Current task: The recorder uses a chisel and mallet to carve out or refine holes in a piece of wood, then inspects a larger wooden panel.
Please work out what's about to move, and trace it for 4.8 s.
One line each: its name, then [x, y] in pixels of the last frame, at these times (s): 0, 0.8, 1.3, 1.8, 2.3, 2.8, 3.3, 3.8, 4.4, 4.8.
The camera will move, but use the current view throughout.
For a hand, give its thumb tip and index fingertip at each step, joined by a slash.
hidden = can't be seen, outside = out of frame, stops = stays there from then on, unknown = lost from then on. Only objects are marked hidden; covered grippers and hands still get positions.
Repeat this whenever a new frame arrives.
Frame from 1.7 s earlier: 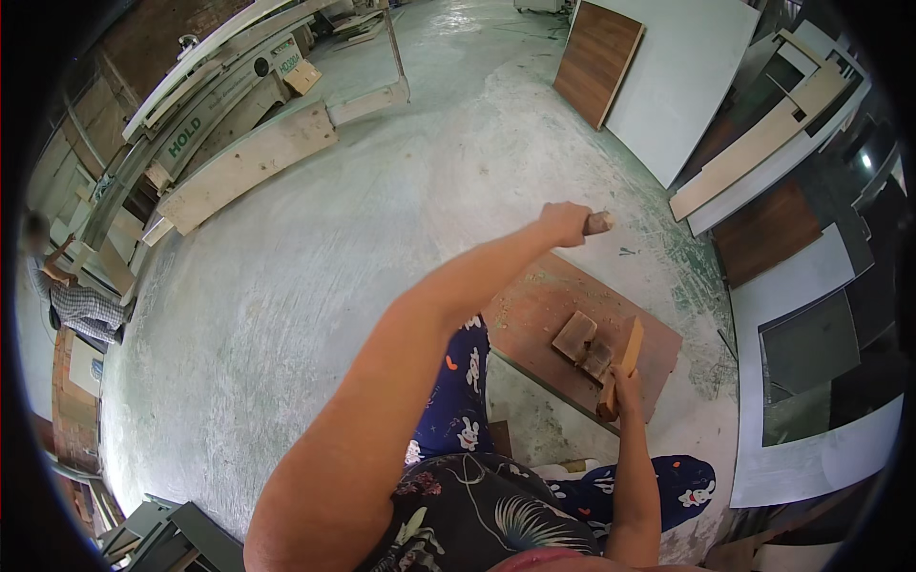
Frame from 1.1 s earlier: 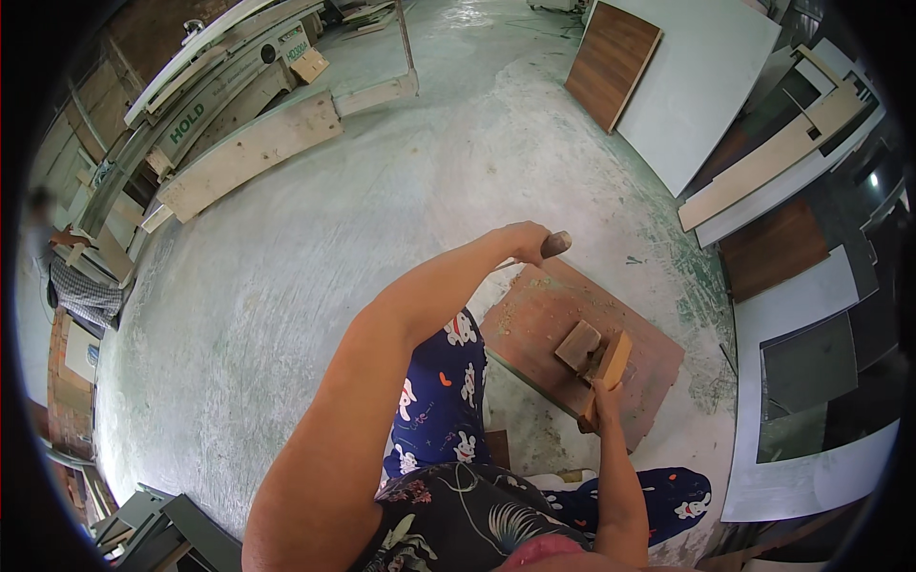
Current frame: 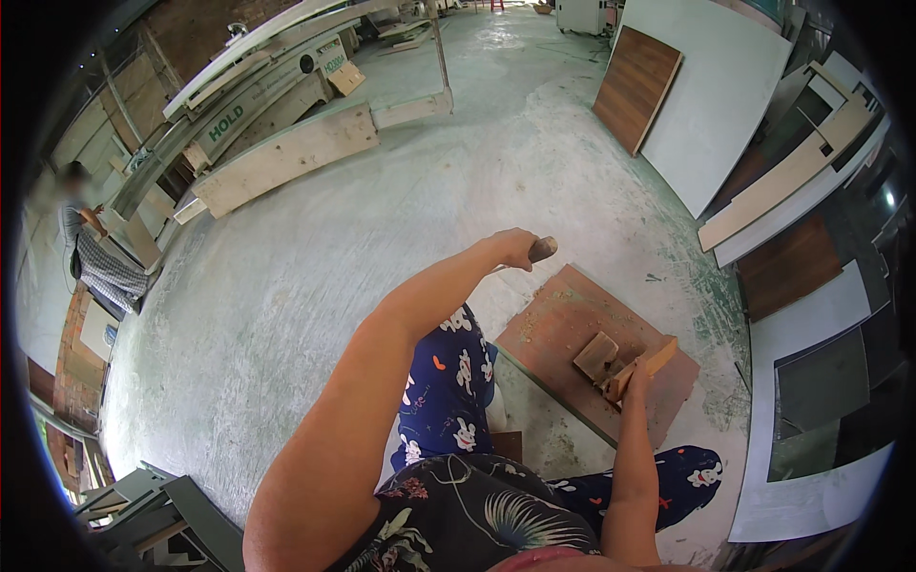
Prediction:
wooden-handled chisel: [534, 252] [533, 254] [547, 254] [571, 273] [565, 274] [554, 310] [561, 308] [557, 298] [559, 320] [577, 334]
long wooden bar mallet: [644, 368] [655, 358] [665, 364] [670, 380] [692, 397] [691, 415] [684, 409] [673, 390] [697, 342] [686, 328]
left hand: [526, 270]/[529, 255] [523, 275]/[533, 254] [535, 274]/[546, 252] [558, 292]/[574, 273] [553, 292]/[564, 274] [549, 327]/[559, 307] [558, 325]/[565, 301] [559, 312]/[555, 294] [570, 324]/[563, 319] [585, 343]/[579, 337]
right hand: [635, 359]/[641, 363] [652, 347]/[651, 350] [661, 349]/[653, 350] [680, 366]/[668, 365] [689, 381]/[685, 383] [689, 399]/[684, 409] [682, 392]/[681, 395] [666, 387]/[670, 391] [687, 350]/[697, 345] [675, 361]/[701, 332]

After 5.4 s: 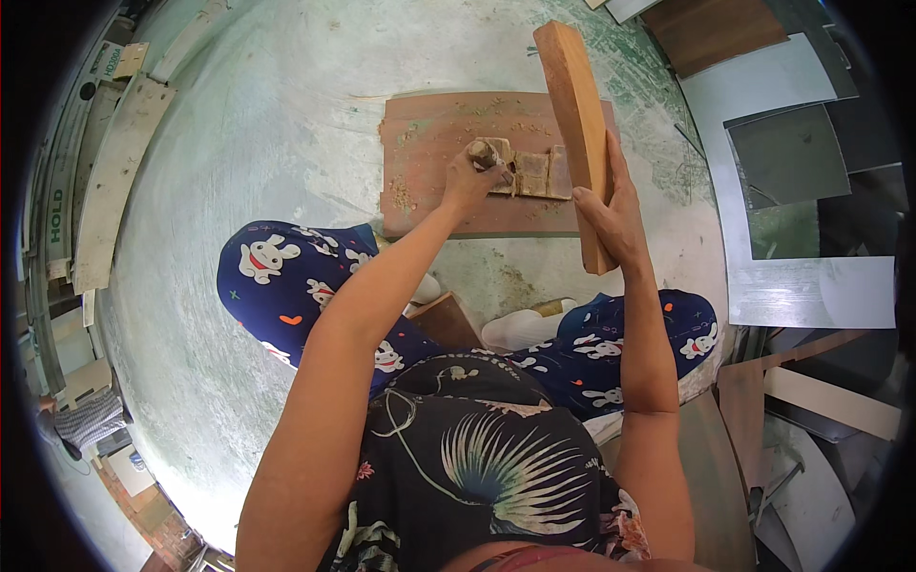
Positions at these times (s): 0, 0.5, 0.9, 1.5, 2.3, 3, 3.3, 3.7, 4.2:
long wooden bar mallet: [584, 143] [567, 135] [533, 118] [544, 131] [481, 137] [539, 108] [525, 117] [514, 109] [503, 132]
right hand: [581, 194]/[610, 132] [570, 204]/[600, 127] [553, 202]/[574, 111] [559, 207]/[578, 124] [525, 186]/[507, 112] [556, 170]/[564, 88] [551, 183]/[558, 102] [542, 179]/[542, 87] [537, 190]/[535, 117]

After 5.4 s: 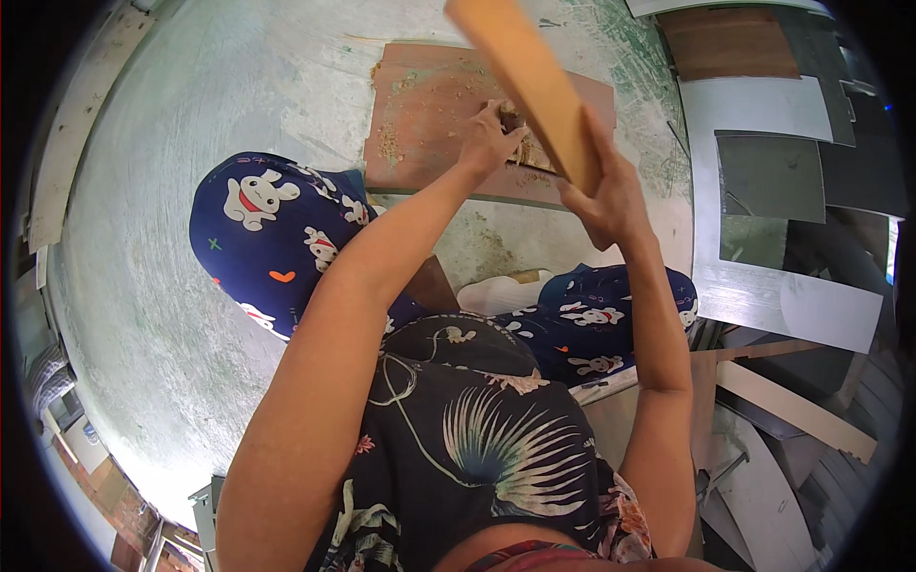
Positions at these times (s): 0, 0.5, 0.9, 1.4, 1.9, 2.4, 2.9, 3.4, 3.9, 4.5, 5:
wooden-handled chisel: [511, 122] [503, 123] [506, 123] [512, 122] [512, 133] [510, 121] [512, 104] outside [405, 55] [394, 53] [402, 51]
long wooden bar mallet: [544, 97] [537, 123] [544, 127] [577, 114] [544, 133] [608, 127] [584, 140] [506, 127] [490, 162] stops
left hand: [524, 132]/[512, 115] [518, 129]/[509, 115] [519, 131]/[510, 115] [524, 131]/[512, 115] [529, 138]/[517, 122] [528, 131]/[513, 116] [524, 114]/[507, 95] [457, 15]/outside [404, 85]/[408, 64] [402, 72]/[403, 54] [406, 73]/[408, 49]
right hand: [567, 181]/[585, 100] [560, 183]/[571, 115] [564, 184]/[575, 118] [587, 180]/[611, 107] [568, 194]/[582, 123] [606, 180]/[637, 128] [586, 175]/[606, 136] [502, 157]/[516, 127] [492, 203]/[504, 163] [491, 205]/[507, 172] [488, 207]/[505, 176]

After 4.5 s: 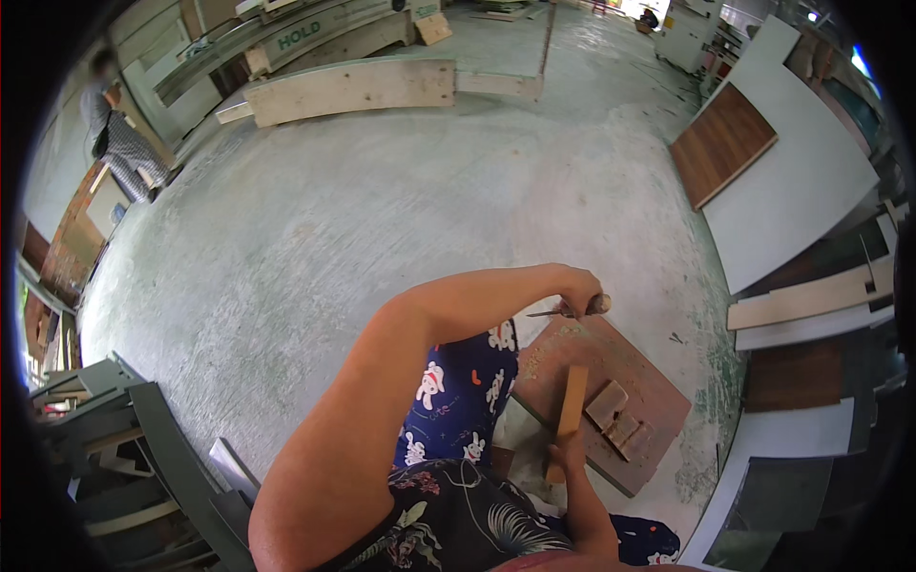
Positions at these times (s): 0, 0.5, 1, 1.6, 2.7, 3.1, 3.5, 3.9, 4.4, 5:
wooden-handled chisel: [578, 306] [584, 309] [581, 306] [578, 305] [577, 303] [577, 306] [573, 305] [579, 311] [613, 340] [600, 377]
long wooden bar mallet: [568, 419] [565, 422] [564, 424] [655, 415] [655, 415] [572, 414] [620, 416] [625, 457] [622, 443] [691, 424]
notched wood block: [617, 419] [617, 419] [617, 419] [617, 419] [617, 419] [617, 419] [617, 419] [621, 417] [601, 399] [602, 406]
left hand: [575, 322]/[582, 310] [578, 324]/[587, 309] [574, 319]/[584, 308] [572, 316]/[579, 306] [570, 313]/[580, 306] [573, 315]/[580, 305] [569, 317]/[578, 305] [574, 321]/[586, 310] [609, 351]/[616, 338] [603, 388]/[603, 376]
right hand: [550, 448]/[577, 432] [547, 448]/[573, 434] [563, 425]/[593, 424] [765, 571]/[711, 528] [664, 366]/[653, 362] [536, 450]/[565, 445] [589, 435]/[600, 437] [604, 458]/[611, 468] [601, 440]/[607, 446] [653, 437]/[671, 423]

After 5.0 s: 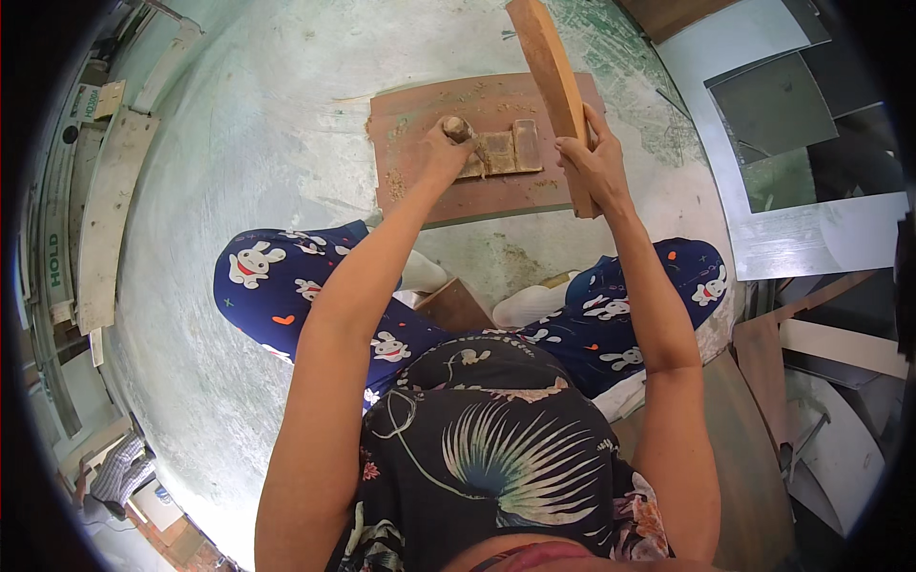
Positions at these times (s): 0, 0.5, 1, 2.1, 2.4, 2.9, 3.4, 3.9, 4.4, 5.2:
wooden-handled chisel: [459, 134] [478, 130] [496, 128] [496, 120] [499, 120] [508, 121] [507, 121] [484, 116] [496, 125] [504, 116]
long wooden bar mallet: [561, 103] [575, 101] [558, 122] [614, 114] [622, 113] [622, 115] [598, 118] [606, 108] [569, 122] [624, 106]
left hand: [474, 140]/[462, 131] [491, 139]/[477, 123] [514, 136]/[500, 120] [511, 135]/[492, 110] [515, 133]/[495, 108] [523, 132]/[505, 114] [512, 127]/[502, 116] [501, 126]/[481, 111] [512, 135]/[498, 119] [517, 131]/[500, 113]
right hand: [560, 142]/[570, 109] [564, 144]/[577, 105] [546, 177]/[569, 131] [570, 160]/[598, 115] [571, 158]/[602, 112] [568, 163]/[599, 116] [557, 171]/[584, 129] [562, 156]/[592, 113] [545, 173]/[573, 127] [568, 158]/[605, 109]

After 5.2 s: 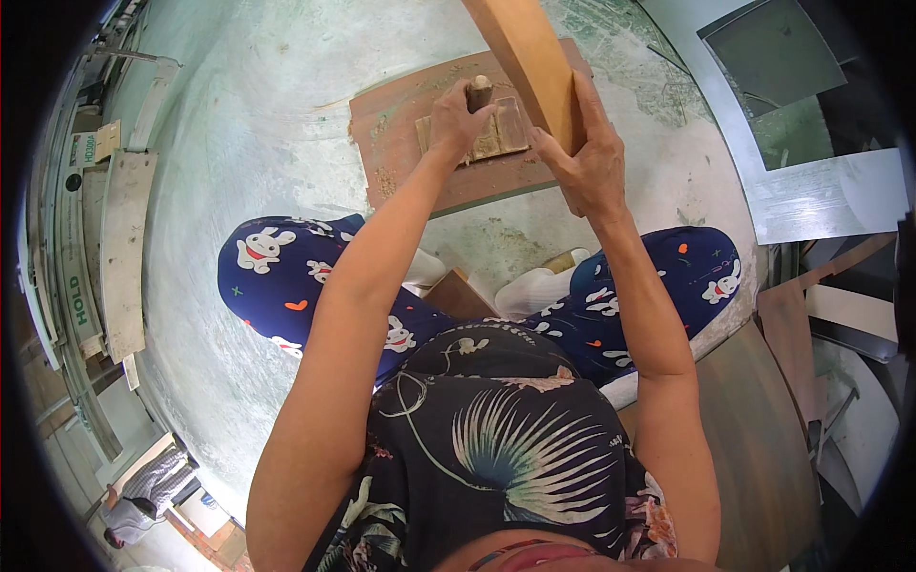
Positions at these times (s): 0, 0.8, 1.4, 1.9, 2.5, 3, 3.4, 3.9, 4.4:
wooden-handled chisel: [478, 97] [457, 94] [478, 113] [474, 114] [452, 106] [429, 98] [433, 104] stops
long wooden bar mallet: [541, 74] [516, 93] [513, 96] [513, 94] [510, 97] [511, 97] [510, 99] stops
left hand: [494, 110]/[474, 94] [473, 102]/[455, 91] [492, 124]/[479, 105] [485, 123]/[470, 106] [471, 114]/[454, 104] [441, 92]/[429, 92] [447, 99]/[432, 98] stops
right hand: [537, 135]/[571, 74] [528, 144]/[553, 89] [526, 148]/[550, 92] [527, 147]/[550, 93] [525, 149]/[547, 94] stops

